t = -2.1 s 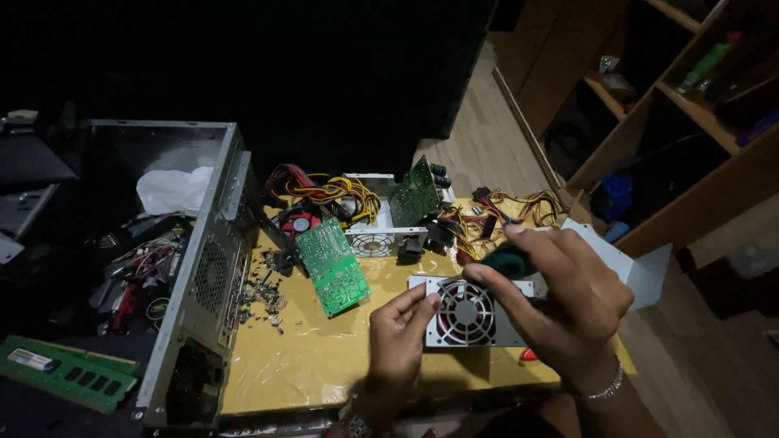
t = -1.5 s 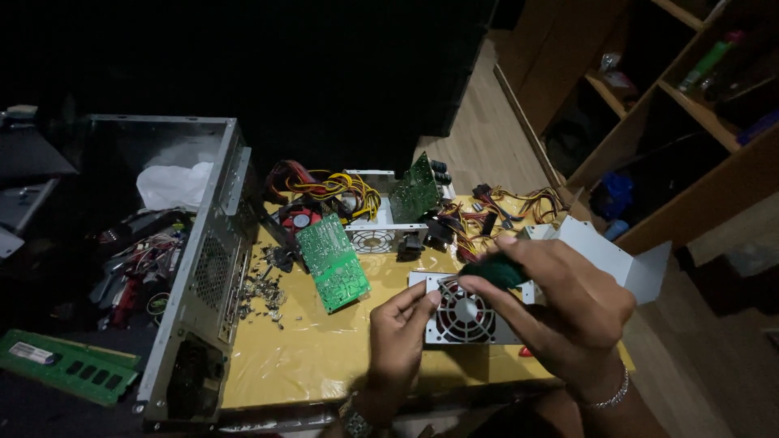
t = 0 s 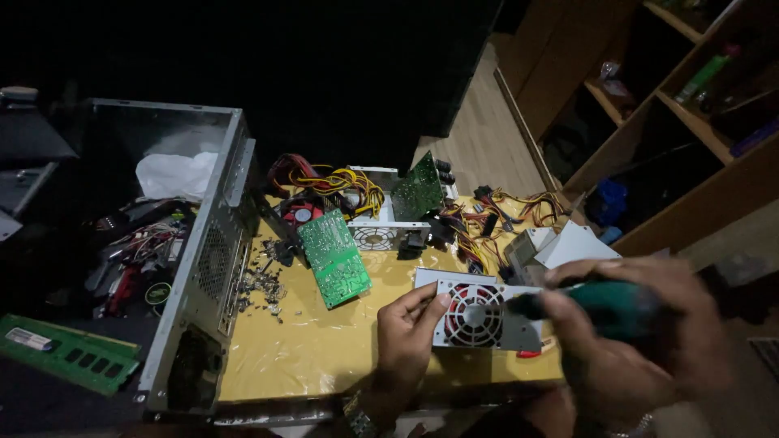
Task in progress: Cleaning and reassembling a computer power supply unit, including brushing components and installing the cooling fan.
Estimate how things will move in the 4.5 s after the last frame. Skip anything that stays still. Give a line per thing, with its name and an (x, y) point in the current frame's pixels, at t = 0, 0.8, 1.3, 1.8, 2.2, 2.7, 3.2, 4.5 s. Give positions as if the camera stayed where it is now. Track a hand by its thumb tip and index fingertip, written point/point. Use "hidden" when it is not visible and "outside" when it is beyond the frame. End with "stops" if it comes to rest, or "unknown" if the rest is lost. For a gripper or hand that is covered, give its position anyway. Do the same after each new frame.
green-handled screwdriver: (560, 304) (511, 340) (510, 320) (533, 329) (666, 375) (613, 328) (613, 329) (567, 315)
open power supply unit with red fan and yellow board: (480, 313) (467, 309) (468, 301) (492, 300) (497, 294) (497, 294) (497, 294) (485, 295)
left hand: (443, 304)/(440, 286) (327, 341)/(328, 323) (290, 319)/(292, 325) (476, 349)/(476, 336) (468, 339)/(471, 327) (468, 348)/(472, 337) (471, 351)/(475, 343) (456, 336)/(438, 317)
right hand: (551, 285)/(607, 267) (485, 361)/(488, 303) (486, 348)/(477, 290) (506, 341)/(509, 285) (747, 338)/(725, 311) (690, 317)/(698, 288) (684, 326)/(690, 292) (572, 315)/(649, 278)

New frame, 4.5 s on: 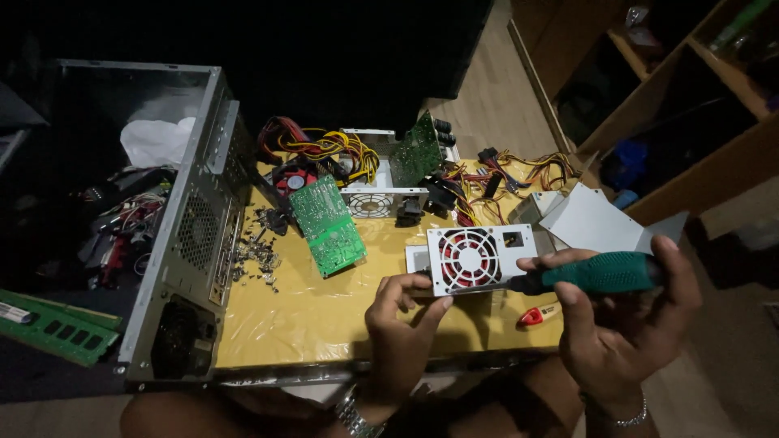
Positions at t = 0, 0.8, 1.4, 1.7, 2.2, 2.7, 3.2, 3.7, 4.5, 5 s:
green-handled screwdriver: (557, 279) (508, 276) (503, 285) (492, 295) (520, 281) (521, 276) (516, 279) (519, 280) (513, 306) (512, 310)
left hand: (446, 303)/(428, 283) (441, 307)/(423, 297) (440, 308)/(428, 299) (441, 308)/(429, 300) (443, 306)/(429, 297) (443, 305)/(431, 297) (443, 304)/(431, 298) (442, 302)/(428, 298) (423, 313)/(404, 307) (266, 307)/(256, 291)
right hand: (565, 279)/(648, 237) (516, 293)/(563, 238) (508, 310)/(529, 250) (505, 316)/(520, 269) (499, 293)/(546, 236) (495, 285)/(550, 239) (490, 286)/(537, 242) (492, 280)/(551, 244) (487, 317)/(500, 276) (484, 306)/(503, 278)

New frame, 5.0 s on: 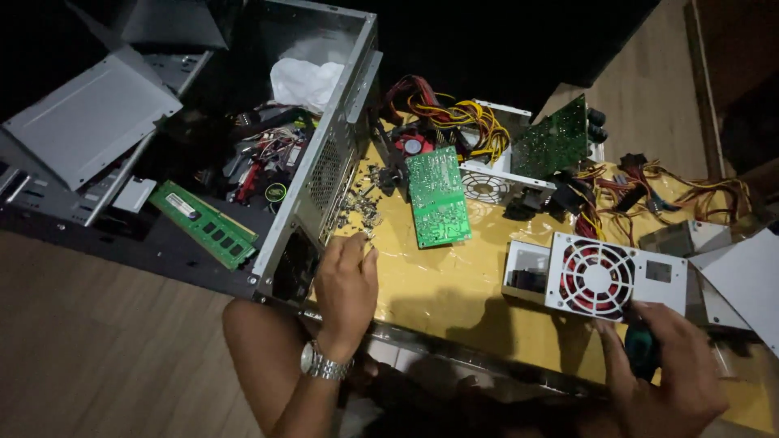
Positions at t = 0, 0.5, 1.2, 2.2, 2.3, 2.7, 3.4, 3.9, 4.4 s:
green-handled screwdriver: (639, 343) (640, 349) (734, 352) outside outside outside outside outside outside
left hand: (371, 255)/(366, 237) (385, 224)/(388, 227) (676, 351)/(688, 329) (648, 332)/(659, 320) (649, 333)/(658, 322) (644, 335)/(661, 326) (643, 335)/(662, 308) (631, 323)/(648, 307) (689, 330)/(702, 334)
right hand: (601, 327)/(640, 305) (598, 336)/(632, 315) (676, 345)/(687, 312) outside outside outside outside outside (748, 328)/outside

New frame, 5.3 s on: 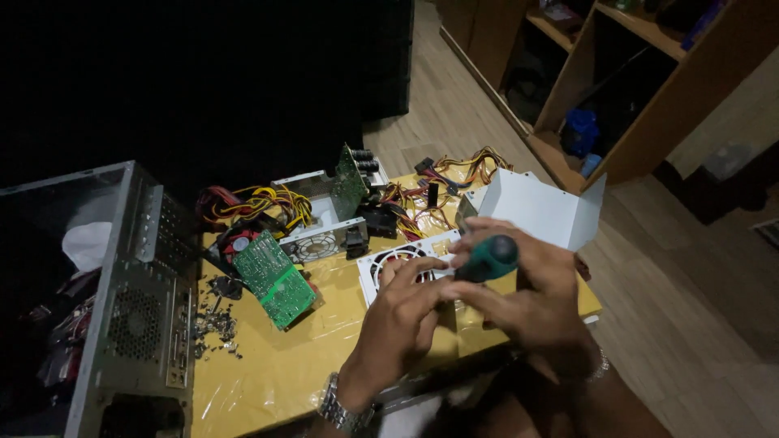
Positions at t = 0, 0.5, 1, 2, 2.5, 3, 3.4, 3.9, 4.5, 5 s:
green-handled screwdriver: (484, 262) (489, 269) (499, 288) (530, 300) (472, 286) (468, 303) stops
open power supply unit with red fan and yellow board: (416, 268) (419, 268) (419, 271) (419, 314) (413, 311) (409, 306) (410, 300) (399, 293) stops
black power socket with yellow wire: hidden hidden hidden hidden hidden (463, 237) (465, 239) (500, 276) (445, 310) (484, 315)
left hand: (440, 300)/(462, 276) (439, 302)/(455, 292) (442, 308)/(459, 289) (423, 369)/(423, 330) (415, 364)/(416, 328) (410, 359)/(409, 303) (408, 349)/(407, 286) (441, 322)/(430, 271) (443, 298)/(438, 301) (415, 289)/(416, 269)
right hand: (450, 296)/(458, 249) (451, 292)/(466, 247) (449, 288)/(461, 261) (530, 321)/(554, 311) (482, 324)/(477, 299) (461, 268)/(458, 256) (460, 271)/(457, 261) (510, 285)/(509, 282) (449, 350)/(452, 295) (482, 326)/(476, 288)

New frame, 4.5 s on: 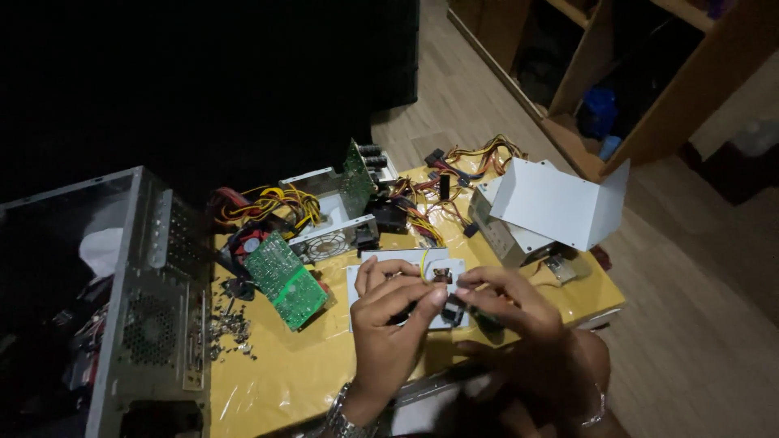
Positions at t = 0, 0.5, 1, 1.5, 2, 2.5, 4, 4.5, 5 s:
green-handled screwdriver: (482, 319) (482, 319) hidden hidden hidden hidden (457, 295) (552, 285) (483, 315)
open power supply unit with red fan and yellow board: (408, 290) (410, 291) (410, 292) (409, 292) (411, 293) (412, 297) (423, 301) stops
black power socket with yellow wire: (452, 310) (492, 315) (445, 285) (439, 286) (444, 285) (448, 310) (468, 338) stops
left hand: (449, 299)/(444, 301) (420, 290)/(420, 270) (423, 299)/(425, 274) (428, 294)/(423, 275) (432, 297)/(427, 282) (441, 326)/(434, 288) unknown
right hand: (457, 350)/(458, 295) (490, 327)/(483, 287) (444, 298)/(450, 278) (435, 301)/(440, 277) (448, 297)/(444, 273) (456, 328)/(455, 292) (491, 333)/(492, 306) (616, 319)/(618, 309) unknown

